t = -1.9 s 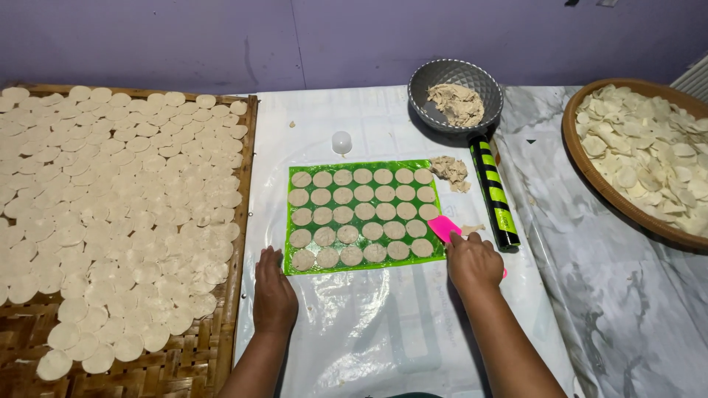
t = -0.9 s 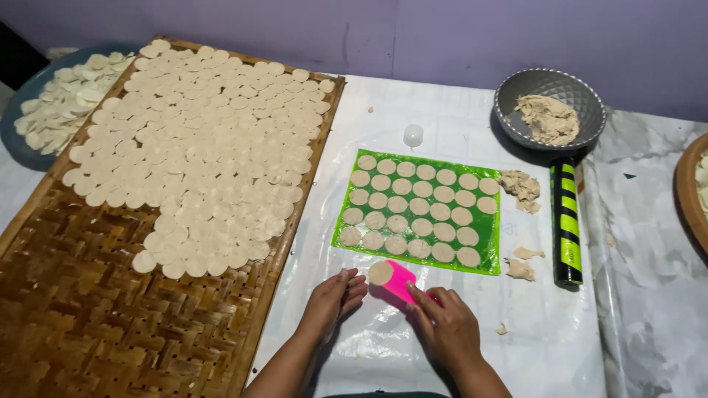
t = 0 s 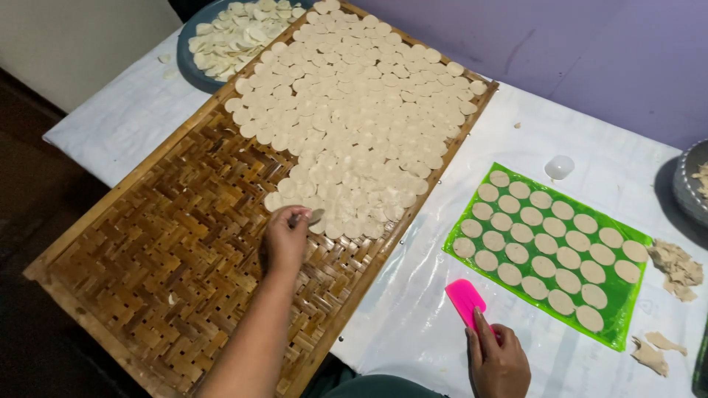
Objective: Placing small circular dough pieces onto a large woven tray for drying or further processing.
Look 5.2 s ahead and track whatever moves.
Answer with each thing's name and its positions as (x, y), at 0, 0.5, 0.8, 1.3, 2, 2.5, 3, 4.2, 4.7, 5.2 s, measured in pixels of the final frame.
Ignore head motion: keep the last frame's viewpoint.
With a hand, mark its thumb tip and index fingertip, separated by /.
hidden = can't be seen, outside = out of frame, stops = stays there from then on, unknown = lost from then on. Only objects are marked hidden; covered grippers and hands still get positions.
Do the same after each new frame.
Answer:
pink spatula: (467, 301) (470, 299) (471, 300) (547, 308) (634, 304) (610, 288) (458, 282) (464, 292) (501, 292) (625, 360)
round dough piece: (315, 217) (282, 174) stops
round dough piece: (627, 271) (627, 271) (627, 271) (627, 271) (627, 271) (600, 261) (434, 265) (290, 154) stops
left hand: (309, 216)/(308, 215) (276, 170)/(274, 173) (273, 168)/(273, 170) (400, 250)/(400, 231) (439, 314)/(446, 297) (424, 288)/(429, 279) (426, 259)/(429, 256) (287, 152)/(285, 151) (369, 205)/(369, 189) (436, 303)/(446, 294)
right hand: (469, 330)/(476, 312) (472, 331)/(479, 310) (474, 332)/(481, 311) (541, 342)/(553, 324) (633, 318)/(640, 319) (600, 313)/(613, 299) (467, 311)/(464, 286) (474, 323)/(477, 303) (508, 322)/(513, 307) (624, 386)/(634, 377)

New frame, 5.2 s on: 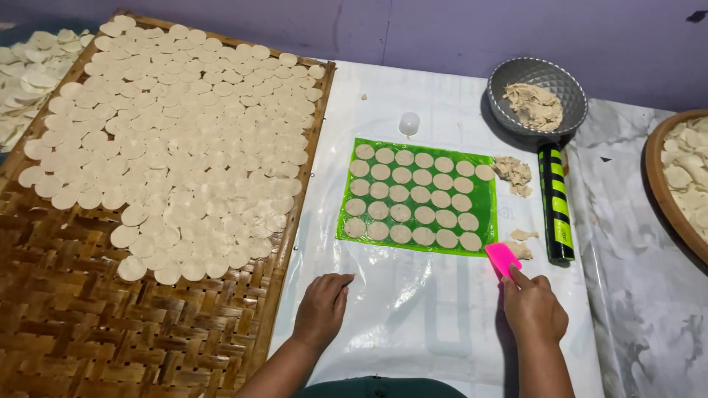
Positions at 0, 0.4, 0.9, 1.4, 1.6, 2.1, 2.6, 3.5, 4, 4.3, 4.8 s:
pink spatula: (502, 259) (487, 262) (483, 250) (374, 289) (359, 290) (379, 276) (380, 278) (485, 247) (478, 242) (478, 236) (432, 243)
round dough piece: (470, 241) (470, 241) (467, 236) (352, 286) (337, 285) (170, 265) (129, 251) (110, 259) stops
left hand: (345, 290)/(350, 278) (342, 290)/(348, 277) (338, 284)/(344, 277) (345, 278)/(351, 279) (335, 279)/(336, 278) (169, 267)/(173, 266) (115, 251)/(115, 249) (333, 288)/(337, 267) (337, 291)/(339, 273) (336, 290)/(338, 272) (332, 263)/(340, 256)
right hand: (508, 280)/(513, 269) (497, 281)/(501, 270) (485, 276)/(490, 262) (397, 313)/(385, 293) (380, 311)/(368, 290) (399, 298)/(394, 281) (398, 297)/(396, 281) (489, 267)/(495, 255) (484, 258)/(490, 252) (480, 253)/(487, 242) (444, 269)/(446, 253)

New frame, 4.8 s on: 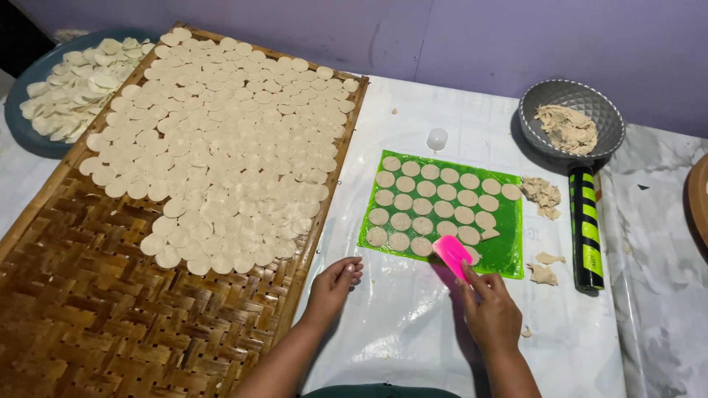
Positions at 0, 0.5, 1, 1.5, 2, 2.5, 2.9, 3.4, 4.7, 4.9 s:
pink spatula: (452, 255) (497, 244) (417, 260) (394, 268) (393, 269) (389, 270) (395, 267) (403, 267) (403, 271) (413, 267)
round dough piece: (489, 233) (489, 230) (400, 247) (374, 259) (374, 260) (369, 260) (337, 257) (225, 252) (124, 235) (124, 235)
left hand: (351, 268)/(359, 261) (363, 282)/(370, 273) (366, 260)/(376, 251) (371, 256)/(372, 252) (365, 260)/(369, 252) (361, 260)/(365, 255) (332, 254)/(335, 240) (230, 266)/(223, 248) (115, 251)/(107, 223) (139, 244)/(116, 220)
right hand: (464, 282)/(466, 266) (499, 261)/(505, 253) (428, 287)/(429, 264) (408, 296)/(403, 272) (405, 297)/(402, 273) (404, 299)/(399, 274) (409, 296)/(406, 274) (417, 294)/(414, 273) (416, 299)/(414, 276) (426, 296)/(426, 277)

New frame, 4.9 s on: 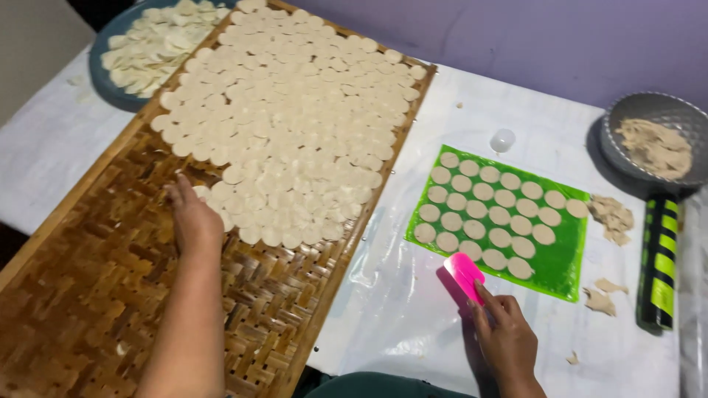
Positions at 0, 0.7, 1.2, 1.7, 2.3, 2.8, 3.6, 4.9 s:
pink spatula: (466, 274) (559, 263) (551, 254) (464, 259) (405, 263) (428, 268) (579, 304) (601, 244)
round dough piece: (543, 234) (543, 234) (542, 237) (449, 242) (336, 227) (218, 181) (211, 188) (211, 188)
left hand: (204, 204)/(186, 177) (405, 296)/(410, 271) (401, 293)/(405, 271) (383, 260)/(392, 254) (331, 231)/(332, 225) (211, 184)/(212, 180) (370, 217)/(370, 204) (422, 226)/(421, 227)
right hand: (476, 307)/(479, 287) (560, 279)/(569, 283) (552, 272)/(558, 264) (475, 289)/(476, 267) (421, 290)/(416, 268) (445, 296)/(441, 276) (521, 291)/(514, 287) (568, 269)/(580, 272)

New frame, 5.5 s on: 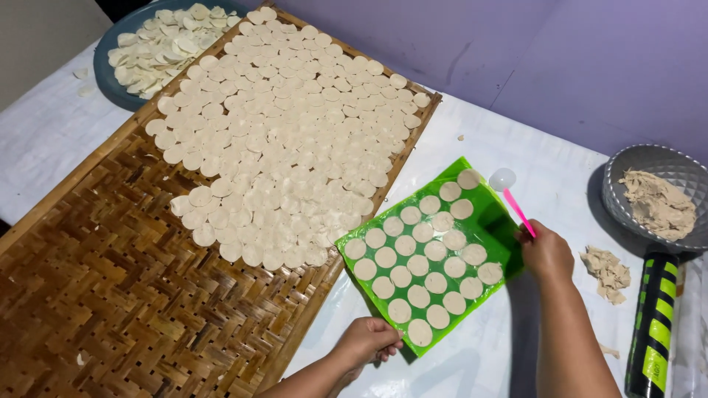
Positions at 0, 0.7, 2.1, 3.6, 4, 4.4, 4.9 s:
pink spatula: (515, 207) (461, 178) (507, 268) (338, 292) (364, 286) stops
green plastic mat: (431, 254) (403, 249) (415, 251) stops
round dough piece: (490, 273) (490, 273) (490, 273) (299, 296) (197, 255) (165, 240) (175, 237)
left hand: (400, 335)/(397, 341) (393, 332)/(399, 337) (354, 356)/(357, 332) (329, 277)/(328, 276) (221, 249)/(221, 243) (177, 235)/(178, 232) (178, 242)/(168, 220)
right hand: (523, 237)/(521, 231) (477, 198)/(480, 191) (506, 285)/(515, 277) (352, 320)/(344, 297) (378, 314)/(374, 290) stops

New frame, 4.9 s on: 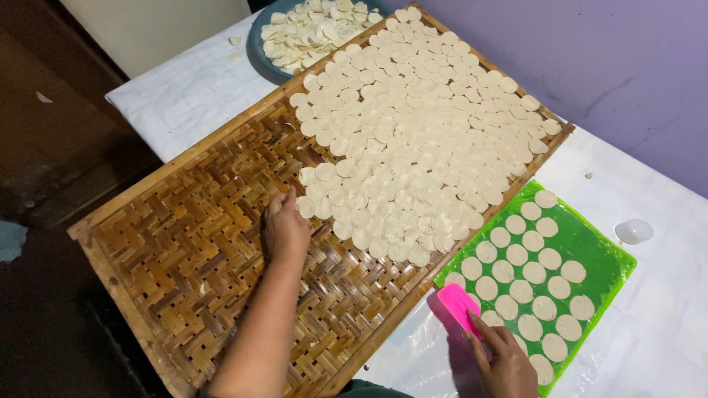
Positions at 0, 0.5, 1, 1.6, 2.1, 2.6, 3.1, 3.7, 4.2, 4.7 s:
pink spatula: (459, 305) (581, 333) (599, 351) (591, 334) (478, 319) (459, 311) (476, 314) (474, 313) (575, 322) (588, 308)
round dough piece: (582, 307) (582, 307) (582, 307) (582, 314) (454, 303) (405, 269) (303, 193) (298, 189) (292, 195) (292, 195)
left hand: (296, 211)/(293, 189) (384, 271)/(388, 253) (412, 309)/(419, 296) (411, 303)/(416, 292) (431, 282)/(447, 297) (405, 267)/(401, 263) (293, 206)/(300, 193) (293, 212)/(287, 185) (315, 227)/(309, 197) (374, 270)/(377, 244)
right hand: (469, 338)/(470, 312) (577, 358)/(587, 346) (594, 372)/(605, 366) (585, 358)/(595, 350) (494, 353)/(490, 326) (472, 345)/(470, 320) (488, 345)/(489, 322) (486, 344)/(487, 321) (573, 344)/(581, 334) (586, 324)/(593, 320)

